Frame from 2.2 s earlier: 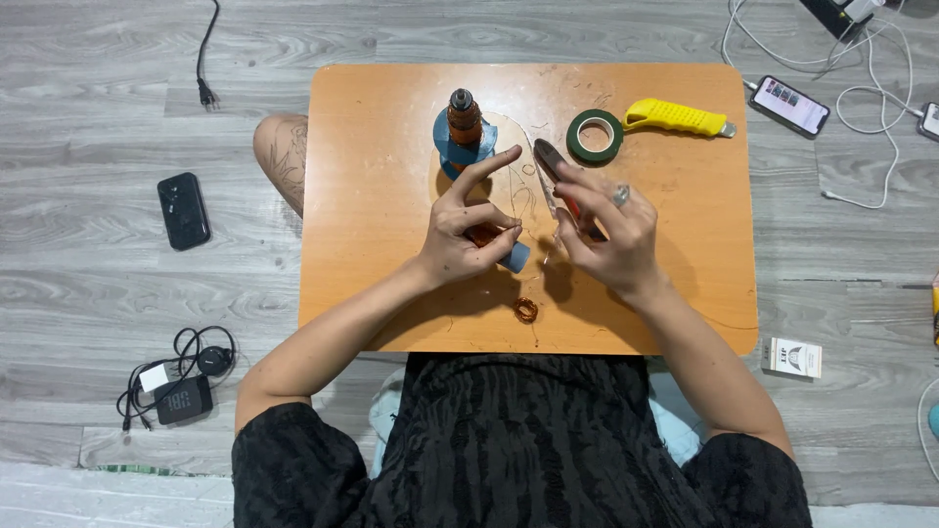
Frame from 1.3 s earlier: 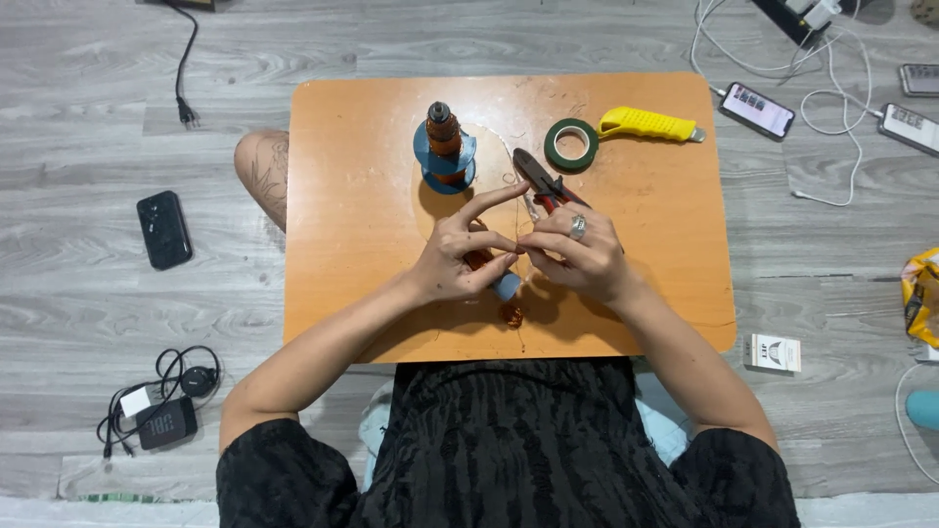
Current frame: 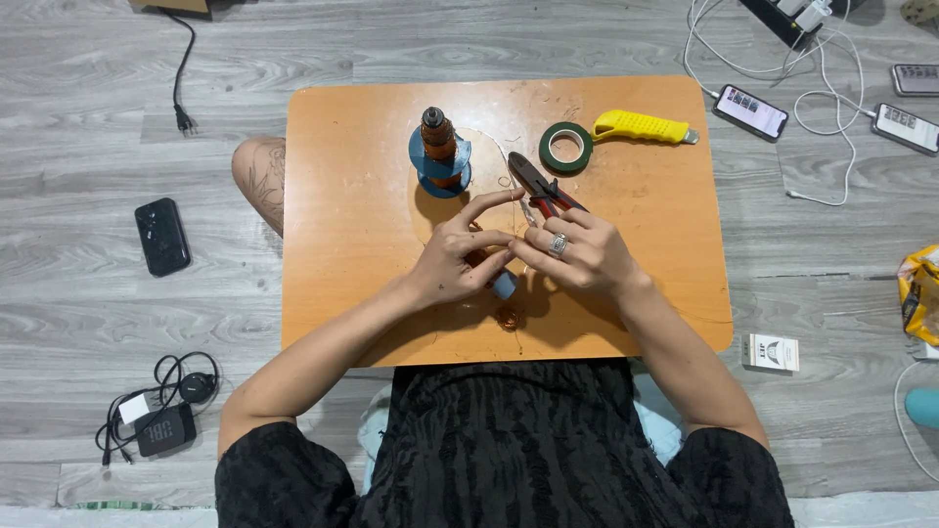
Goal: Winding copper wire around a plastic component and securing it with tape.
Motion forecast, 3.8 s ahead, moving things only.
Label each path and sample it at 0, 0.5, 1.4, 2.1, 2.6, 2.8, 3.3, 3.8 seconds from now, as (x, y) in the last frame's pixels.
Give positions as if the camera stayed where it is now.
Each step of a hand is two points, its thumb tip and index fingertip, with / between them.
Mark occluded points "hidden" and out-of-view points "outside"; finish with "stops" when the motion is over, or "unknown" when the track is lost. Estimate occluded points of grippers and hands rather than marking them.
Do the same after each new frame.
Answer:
right hand: (527, 254)/(518, 246) (537, 253)/(519, 247) (546, 242)/(546, 247) (559, 241)/(558, 239) (547, 256)/(548, 252) (547, 252)/(547, 251) stops

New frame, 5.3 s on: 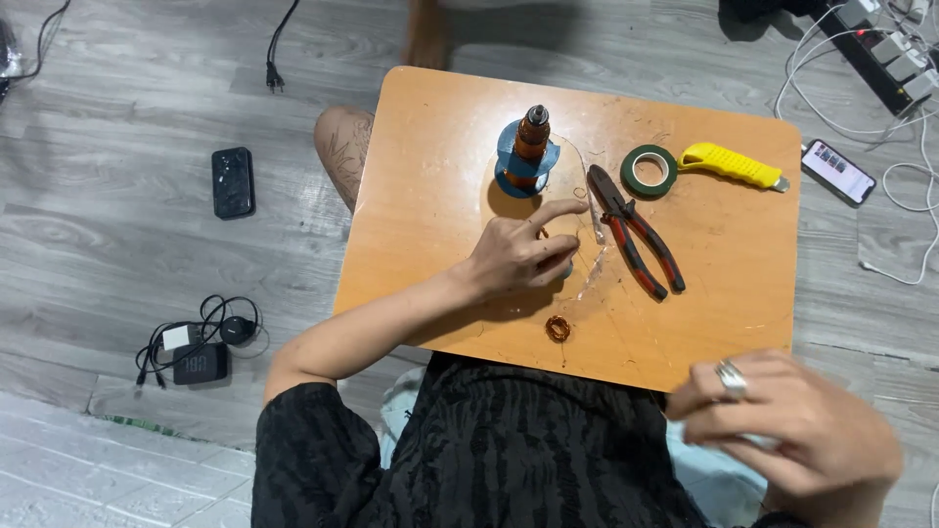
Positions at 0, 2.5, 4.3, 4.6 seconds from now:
gray plastic tube wound with copper wire: (549, 254) (542, 242) (537, 233) (535, 230)
left hand: (573, 247)/(569, 247) (564, 226)/(564, 219) (556, 221)/(556, 214) (556, 218)/(554, 209)

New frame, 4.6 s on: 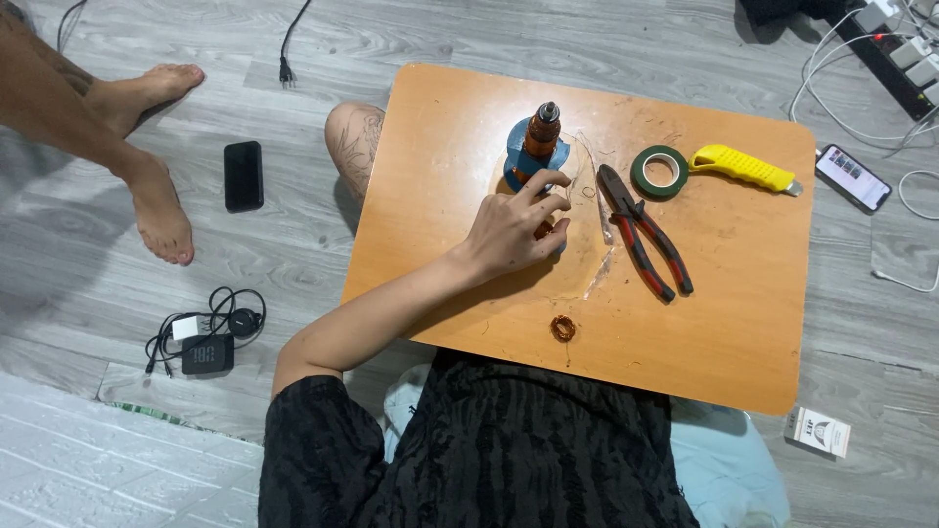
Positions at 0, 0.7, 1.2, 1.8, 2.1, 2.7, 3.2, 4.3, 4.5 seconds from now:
gray plastic tube wound with copper wire: (543, 230) (547, 236) (538, 247) (539, 270) (546, 271) (548, 260) (544, 270) (536, 243) (537, 244)
left hand: (563, 219)/(562, 210) (571, 226)/(569, 216) (569, 231)/(573, 223) (578, 265)/(580, 264) (579, 266)/(578, 267) (576, 250)/(576, 252) (575, 265)/(583, 258) (562, 220)/(577, 180) (562, 221)/(576, 176)

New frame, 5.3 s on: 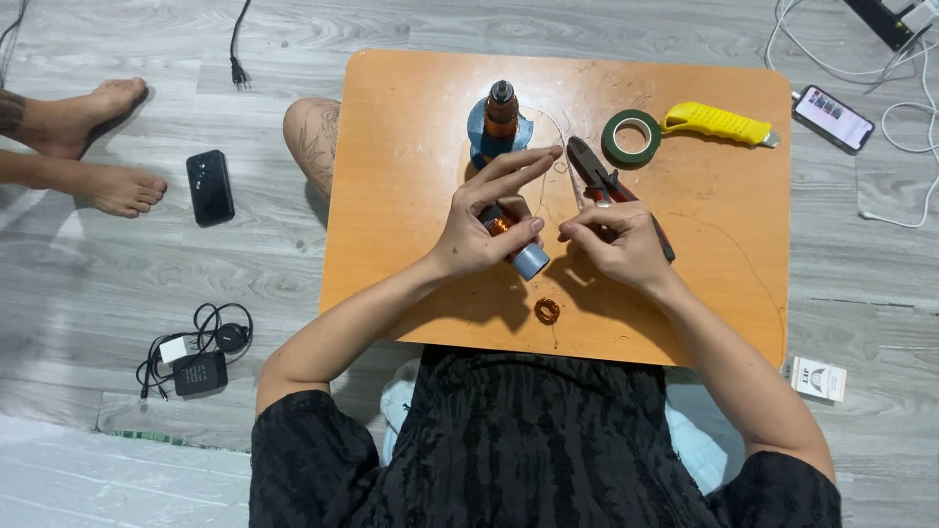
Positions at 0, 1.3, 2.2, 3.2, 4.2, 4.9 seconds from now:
gray plastic tube wound with copper wire: (511, 239) (521, 240) (531, 250) (532, 232) stops
left hand: (542, 220)/(552, 158) (552, 215)/(560, 153) (562, 230)/(585, 177) (563, 209)/(565, 202) (558, 219)/(563, 214) (552, 210)/(555, 208)
right hand: (566, 227)/(563, 238) (596, 244)/(612, 203) (578, 206)/(557, 220) (604, 192)/(597, 191) (646, 214)/(638, 206) (697, 158)/(708, 150)

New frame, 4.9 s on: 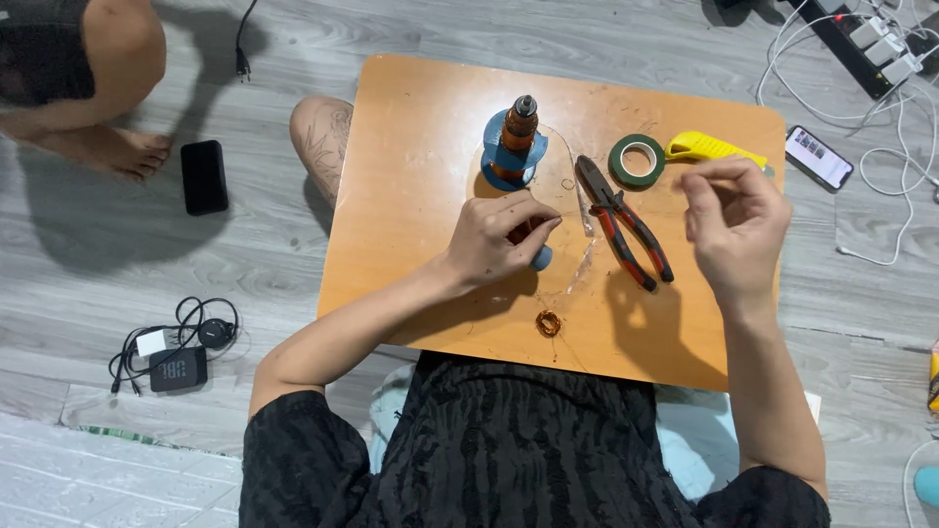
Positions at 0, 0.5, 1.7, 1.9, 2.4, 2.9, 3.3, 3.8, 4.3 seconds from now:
gray plastic tube wound with copper wire: (527, 241) (527, 244) (528, 270) (522, 269) (525, 267) (524, 273) (521, 271) (521, 265) (521, 273)
left hand: (553, 222)/(557, 220) (549, 217)/(551, 222) (566, 253)/(576, 240) (561, 246)/(567, 247) (560, 249)/(563, 250) (561, 264)/(563, 263) (557, 260)/(557, 262) (545, 249)/(546, 257) (553, 260)/(555, 262)
right hand: (693, 182)/(703, 175) (586, 207)/(585, 216) (675, 169)/(682, 170) (676, 152)/(679, 154) (613, 215)/(584, 195) (684, 150)/(673, 154) (922, 124)/(922, 125) (567, 222)/(535, 216) (626, 192)/(622, 195)

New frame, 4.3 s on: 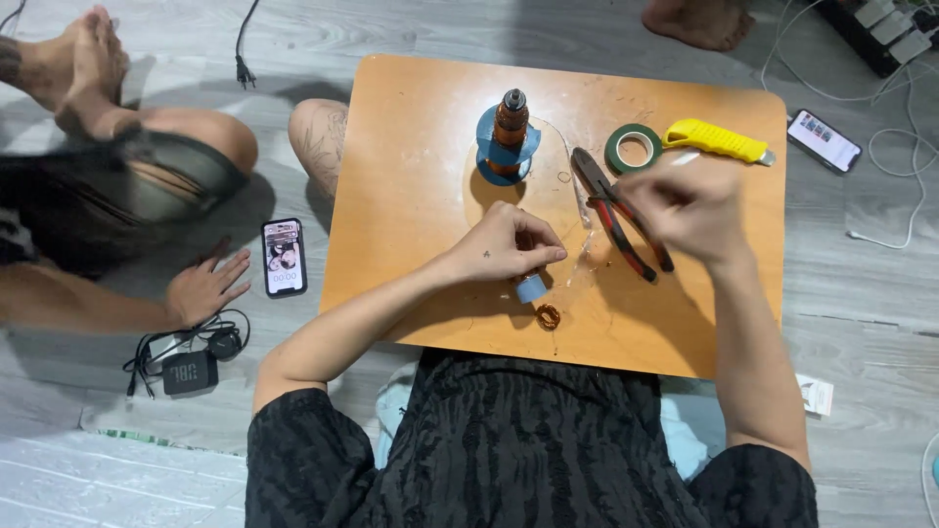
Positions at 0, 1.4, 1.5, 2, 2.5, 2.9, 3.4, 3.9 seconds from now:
gray plastic tube wound with copper wire: (525, 268) (521, 245) (521, 242) (522, 242) (519, 238) (522, 240) (519, 239) (516, 245)
left hand: (557, 255)/(559, 256) (561, 225)/(561, 230) (560, 219)/(561, 224) (560, 217)/(562, 220) (556, 214)/(558, 217) (559, 216)/(560, 219) (556, 216)/(558, 218) (550, 221)/(551, 225)
right hand: (630, 184)/(625, 187) (868, 187)/(871, 183) (860, 184)/(871, 170) (729, 160)/(715, 146) (726, 218)/(719, 202) (718, 219)/(710, 198) (733, 225)/(719, 202) (716, 227)/(717, 204)

